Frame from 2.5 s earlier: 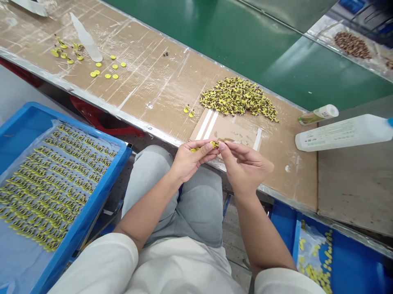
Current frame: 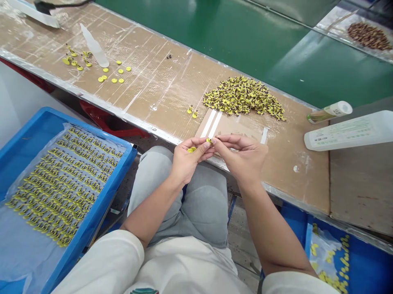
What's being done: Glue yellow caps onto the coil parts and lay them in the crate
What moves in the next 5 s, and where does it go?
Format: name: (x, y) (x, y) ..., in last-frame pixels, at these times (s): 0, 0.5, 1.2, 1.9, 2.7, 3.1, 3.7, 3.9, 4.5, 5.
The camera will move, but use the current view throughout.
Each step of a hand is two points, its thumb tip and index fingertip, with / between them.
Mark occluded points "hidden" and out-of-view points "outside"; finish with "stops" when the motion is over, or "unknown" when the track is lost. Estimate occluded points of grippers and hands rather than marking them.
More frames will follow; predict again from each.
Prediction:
yellow round cap: (208, 140) (211, 140) (210, 142) (210, 142) (206, 139) (201, 127) (193, 117) stops
yellow and black coil part: (210, 140) (213, 141) (212, 142) (212, 142) (208, 138) (204, 125) (196, 116) stops
handful of yellow caps: (192, 149) (192, 150) (191, 151) (192, 152) (188, 152) (183, 147) (170, 142) (170, 142) (175, 143) (186, 150)
left hand: (210, 143)/(209, 140) (211, 144)/(211, 139) (211, 145)/(210, 139) (212, 146)/(211, 137) (207, 142)/(208, 134) (179, 133)/(193, 129) (166, 129)/(176, 124) (165, 130)/(176, 125) (170, 131)/(184, 126) (192, 134)/(208, 136)
right hand: (216, 140)/(218, 137) (219, 140)/(222, 138) (217, 141)/(220, 139) (217, 141)/(220, 140) (213, 138)/(217, 136) (208, 123)/(210, 121) (194, 119)/(198, 116) (195, 120)/(199, 115) (182, 147)/(182, 139) (206, 152)/(205, 148)

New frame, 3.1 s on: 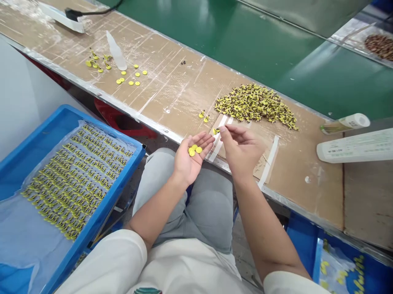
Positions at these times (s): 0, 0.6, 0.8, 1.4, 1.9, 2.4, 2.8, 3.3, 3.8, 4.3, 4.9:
yellow round cap: (214, 131) (205, 121) stops
yellow and black coil part: (217, 130) (208, 120) stops
handful of yellow caps: (195, 150) (182, 144) (182, 144) (187, 146) (199, 153) (204, 153) (205, 151) (199, 147) (206, 150) (210, 155) hidden
yellow round cap: hidden hidden hidden hidden (213, 148) (220, 149) (221, 146) (219, 143) (226, 149) (227, 150) (207, 144)
left hand: (193, 136)/(206, 133) (179, 132)/(190, 127) (179, 132)/(189, 128) (183, 134)/(197, 129) (206, 138)/(222, 141) (222, 152)/(228, 146) (221, 150)/(225, 143) (217, 144)/(216, 140) (225, 151)/(225, 147) (227, 152)/(228, 146) (205, 146)/(206, 140)
right hand: (222, 128)/(223, 126) (206, 124)/(209, 120) (207, 124)/(211, 119) (194, 150)/(194, 142) (218, 156)/(219, 152) (225, 159)/(227, 153) (224, 159)/(223, 150) (263, 132)/(268, 126) (229, 155)/(230, 144) (234, 156)/(232, 142) (258, 118)/(258, 115)

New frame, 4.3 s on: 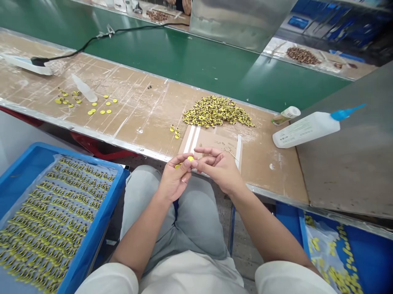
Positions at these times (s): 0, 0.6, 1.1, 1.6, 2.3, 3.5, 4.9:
handful of yellow caps: (177, 166) hidden hidden hidden (186, 162) stops
yellow round cap: (191, 158) (176, 155) (181, 158) (188, 156) (198, 154) stops
yellow and black coil part: hidden hidden (231, 122) (230, 140) (229, 149) (228, 153) (225, 153)
left hand: (190, 161)/(192, 155) (175, 157)/(175, 153) (179, 160)/(180, 155) (187, 158)/(186, 153) (198, 157)/(196, 151) (197, 156)/(197, 150) (195, 156)/(195, 150)
right hand: (195, 163)/(195, 150) (220, 124)/(221, 122) (234, 124)/(232, 124) (232, 141)/(229, 138) (234, 153)/(233, 149) (229, 156)/(232, 151) (227, 157)/(227, 153)

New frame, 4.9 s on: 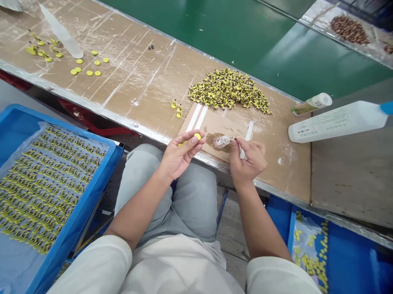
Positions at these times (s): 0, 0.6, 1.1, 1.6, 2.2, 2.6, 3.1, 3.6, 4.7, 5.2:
handful of yellow caps: (182, 145) (185, 147) (184, 149) (184, 149) (183, 150) (182, 153) (179, 152) (167, 148) (152, 143) (161, 145)
yellow round cap: (198, 136) (203, 139) (205, 142) (204, 143) (203, 144) (202, 143) (200, 143) (189, 135) (177, 120) (177, 120)
yellow and black coil part: (232, 140) (233, 143) (211, 142) (209, 142) (206, 144) (204, 144) (202, 144) (191, 136) (178, 117) (178, 117)
left hand: (198, 139)/(198, 132) (202, 142)/(204, 135) (202, 143)/(207, 137) (203, 144)/(206, 138) (202, 145)/(205, 140) (203, 147)/(205, 139) (201, 147)/(204, 141) (186, 139)/(188, 133) (147, 127)/(161, 123) (161, 132)/(172, 130)
right hand: (234, 144)/(235, 139) (238, 145)/(243, 141) (216, 145)/(220, 138) (214, 146)/(218, 140) (211, 147)/(214, 141) (208, 148)/(211, 142) (205, 145)/(209, 141) (192, 137)/(195, 132) (177, 131)/(178, 125) (165, 152)/(166, 146)

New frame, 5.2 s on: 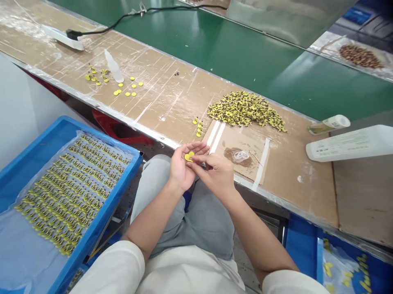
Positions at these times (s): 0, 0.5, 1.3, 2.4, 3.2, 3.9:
handful of yellow caps: (189, 156) (201, 159) (206, 161) hidden hidden (204, 157)
yellow round cap: hidden (216, 154) (223, 158) (217, 151) (218, 150) (220, 151)
yellow and black coil part: hidden hidden hidden (258, 127) (262, 136) (263, 147)
left hand: (188, 145)/(199, 144) (217, 155)/(220, 148) (221, 159)/(222, 154) (215, 150)/(218, 145) (217, 152)/(218, 146) (220, 154)/(220, 146)
right hand: (192, 163)/(192, 158) (220, 156)/(221, 151) (227, 162)/(226, 151) (260, 126)/(263, 127) (264, 137)/(262, 135) (269, 149)/(271, 145)

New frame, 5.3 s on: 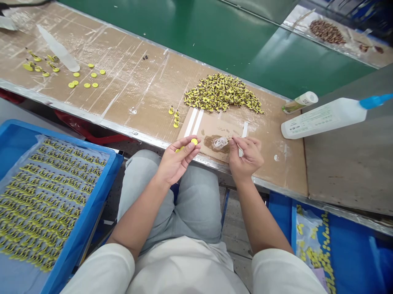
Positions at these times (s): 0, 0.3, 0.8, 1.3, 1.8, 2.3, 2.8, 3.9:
yellow round cap: (194, 141) (194, 141) (199, 144) (198, 145) (197, 144) (197, 145) (197, 146) (187, 144)
yellow and black coil part: (230, 140) (229, 141) (227, 142) (204, 145) (201, 145) (199, 146) (199, 146) (188, 144)
right hand: (233, 143)/(232, 139) (231, 143)/(231, 139) (232, 144)/(237, 139) (210, 146)/(214, 141) (207, 147)/(211, 141) (205, 148)/(209, 143) (204, 148)/(207, 143) (192, 144)/(196, 140)

